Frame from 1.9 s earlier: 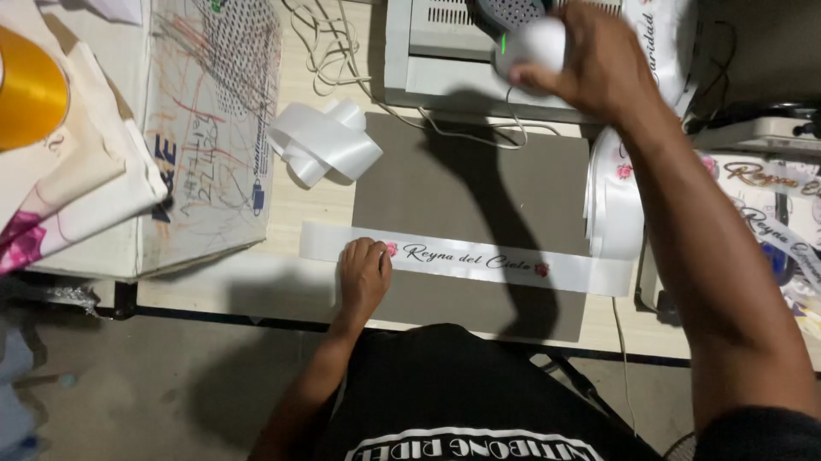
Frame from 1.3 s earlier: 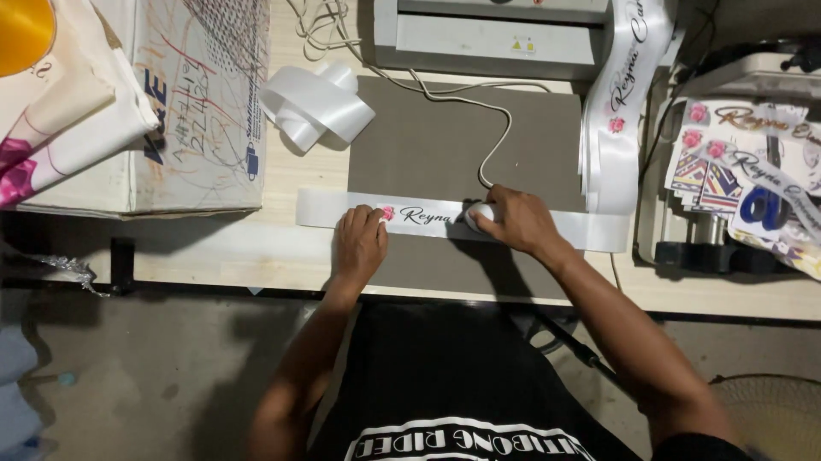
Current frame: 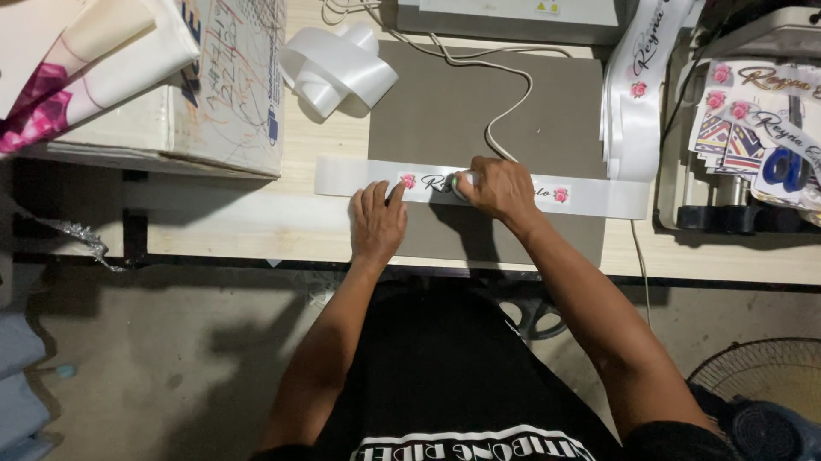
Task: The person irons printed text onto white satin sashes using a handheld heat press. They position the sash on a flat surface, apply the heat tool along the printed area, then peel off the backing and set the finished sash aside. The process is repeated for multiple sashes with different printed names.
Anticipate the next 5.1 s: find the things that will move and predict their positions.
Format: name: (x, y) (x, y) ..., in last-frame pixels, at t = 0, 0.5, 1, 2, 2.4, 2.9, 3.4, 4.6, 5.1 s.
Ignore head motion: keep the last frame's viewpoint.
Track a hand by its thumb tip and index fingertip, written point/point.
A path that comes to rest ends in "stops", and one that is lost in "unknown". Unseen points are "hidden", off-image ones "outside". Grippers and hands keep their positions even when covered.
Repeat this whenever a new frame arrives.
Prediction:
white and red handheld heat press: (472, 186) (448, 181) (429, 182) (458, 183) (507, 185) (548, 187) (562, 187) (550, 189) (513, 184)
right hand: (460, 173)/(479, 177) (435, 168)/(453, 174) (420, 168)/(437, 177) (451, 169)/(461, 177) (513, 168)/(522, 180) (554, 170)/(557, 181) (567, 174)/(574, 185) (553, 178)/(561, 190) (513, 172)/(524, 184)

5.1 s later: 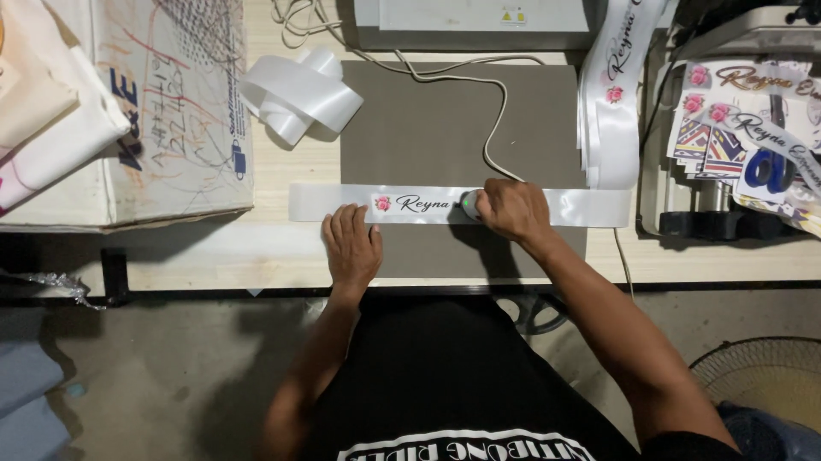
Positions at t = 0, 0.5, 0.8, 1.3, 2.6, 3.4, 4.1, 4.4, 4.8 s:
white and red handheld heat press: (482, 204) (430, 204) (404, 206) (383, 203) (504, 199) (543, 200) (483, 200) (439, 203) (399, 202)
right hand: (481, 192)/(494, 203) (424, 194)/(439, 200) (394, 196)/(411, 201) (371, 195)/(387, 199) (511, 186)/(516, 196) (552, 185)/(556, 196) (489, 188)/(494, 197) (435, 192)/(446, 199) (394, 191)/(407, 197)

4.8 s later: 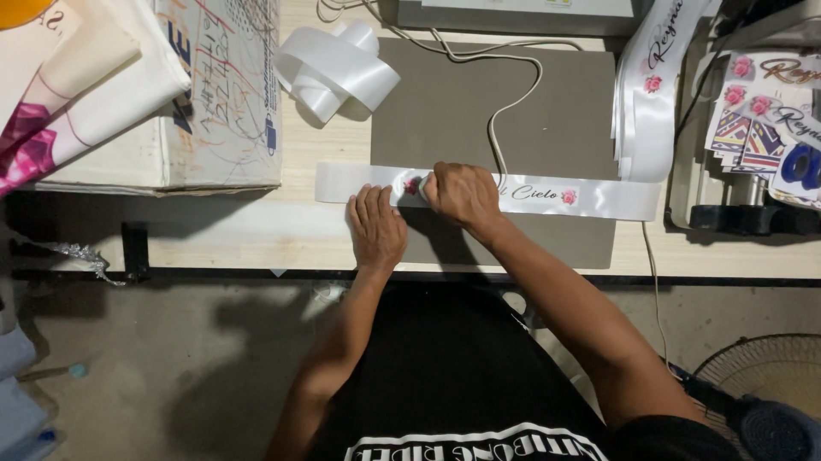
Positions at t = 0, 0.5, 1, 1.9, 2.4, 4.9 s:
white and red handheld heat press: (435, 187) (453, 189) (426, 186) (413, 186) (484, 188) outside
right hand: (431, 175)/(442, 182) (448, 177)/(459, 183) (423, 176)/(436, 182) (405, 173)/(419, 179) (487, 176)/(493, 186) outside

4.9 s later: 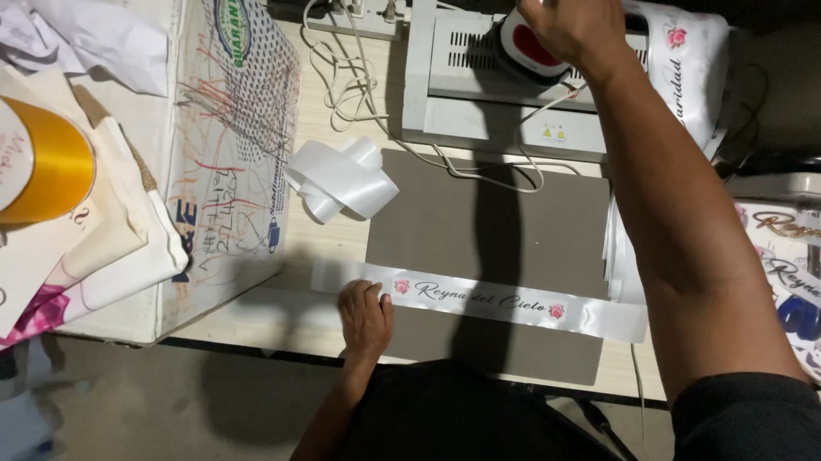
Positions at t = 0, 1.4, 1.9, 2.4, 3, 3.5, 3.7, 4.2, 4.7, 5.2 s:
white satin sash printed Reyna del Cielo: (478, 300) (478, 300) (478, 300) (484, 303) (492, 303) (496, 304) (513, 315) (513, 315) (488, 309) (483, 303)
translucent backing film strip: (478, 300) (484, 295) (477, 273) (609, 294) (691, 305) (754, 304) (765, 345) (503, 359) (512, 357) (451, 338)
left hand: (387, 296)/(378, 286) (384, 306)/(385, 283) (386, 305)/(382, 280) (386, 298)/(383, 286) (391, 293)/(386, 286) (392, 289)/(390, 285) (459, 308)/(457, 281) (525, 362)/(514, 366) (508, 372)/(482, 370) (536, 378)/(531, 368)
right hand: outside/(540, 4) (398, 295)/(403, 294) (505, 285)/(500, 283) (702, 313)/(695, 316) outside outside outside (609, 330)/(605, 315) (609, 339)/(624, 322) (608, 325)/(619, 317)

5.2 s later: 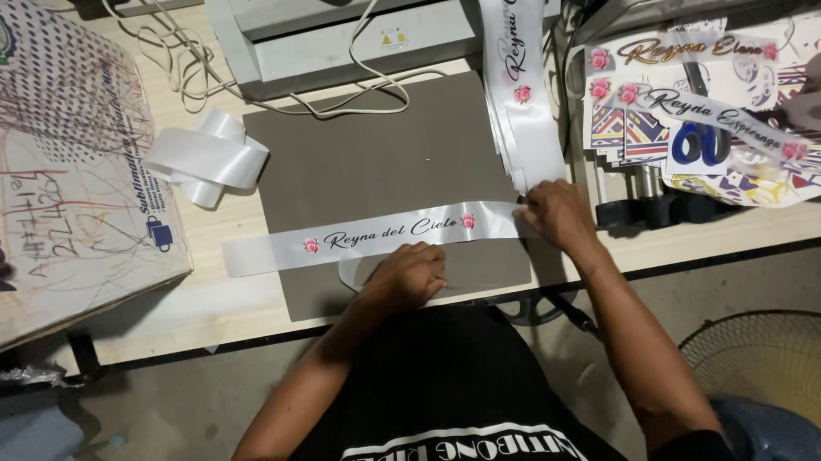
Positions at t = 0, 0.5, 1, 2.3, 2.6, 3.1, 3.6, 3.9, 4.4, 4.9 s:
white satin sash printed Reyna del Cielo: (390, 233) (392, 230) (388, 219) (388, 219) (388, 219) (388, 219) (388, 219) (376, 217) (387, 221) (384, 231)
translucent backing film strip: (353, 274) (355, 272) (353, 274) (438, 229) (349, 228) (256, 277) (200, 284) (178, 282) stops
left hand: (443, 286)/(438, 279) (450, 280)/(448, 267) (444, 282)/(441, 273) (441, 255)/(439, 259) (287, 216)/(318, 211) (203, 290)/(222, 278) (136, 294)/(147, 289) (188, 267)/(189, 260) (249, 256)/(233, 250) (179, 195)/(177, 187)
right hand: (519, 214)/(529, 203) (480, 244)/(470, 220) (477, 250)/(462, 223) (455, 277)/(449, 237) (413, 279)/(416, 280) (276, 320)/(265, 274) (242, 318)/(245, 308) (249, 259)/(237, 234) (243, 251)/(244, 237) (349, 247)/(361, 234)

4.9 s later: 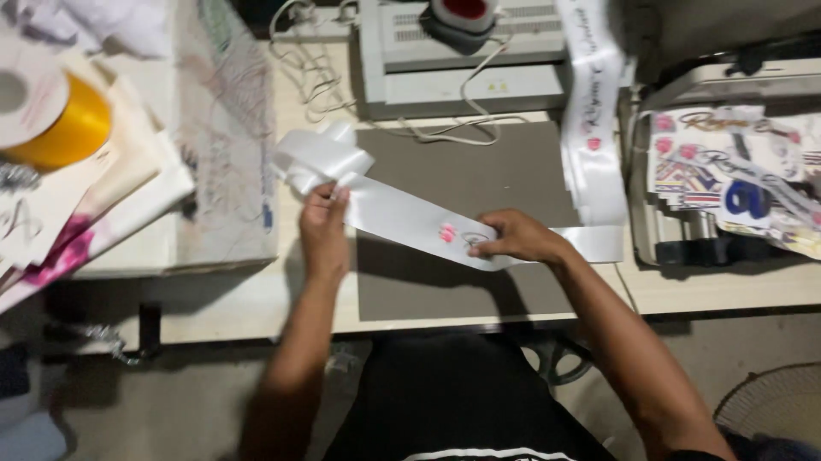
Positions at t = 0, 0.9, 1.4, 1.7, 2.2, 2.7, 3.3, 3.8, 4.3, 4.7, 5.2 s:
white satin sash printed Reyna del Cielo: (494, 246) (506, 151) (534, 181) (532, 153) (561, 87) (573, 76) (564, 44) (602, 52) stops
left hand: (344, 191)/(340, 185) (430, 238)/(418, 232) (488, 196)/(533, 210) (529, 54)/(536, 52) outside unknown
right hand: (472, 253)/(477, 245) (495, 256)/(472, 262) (529, 284)/(519, 287) (600, 294)/(589, 300) (612, 209)/(604, 212) (608, 176)/(613, 174) (611, 196)/(626, 187) (517, 234)/(516, 229) (478, 248)/(482, 247) (396, 201)/(401, 179) (325, 119)/(334, 124)

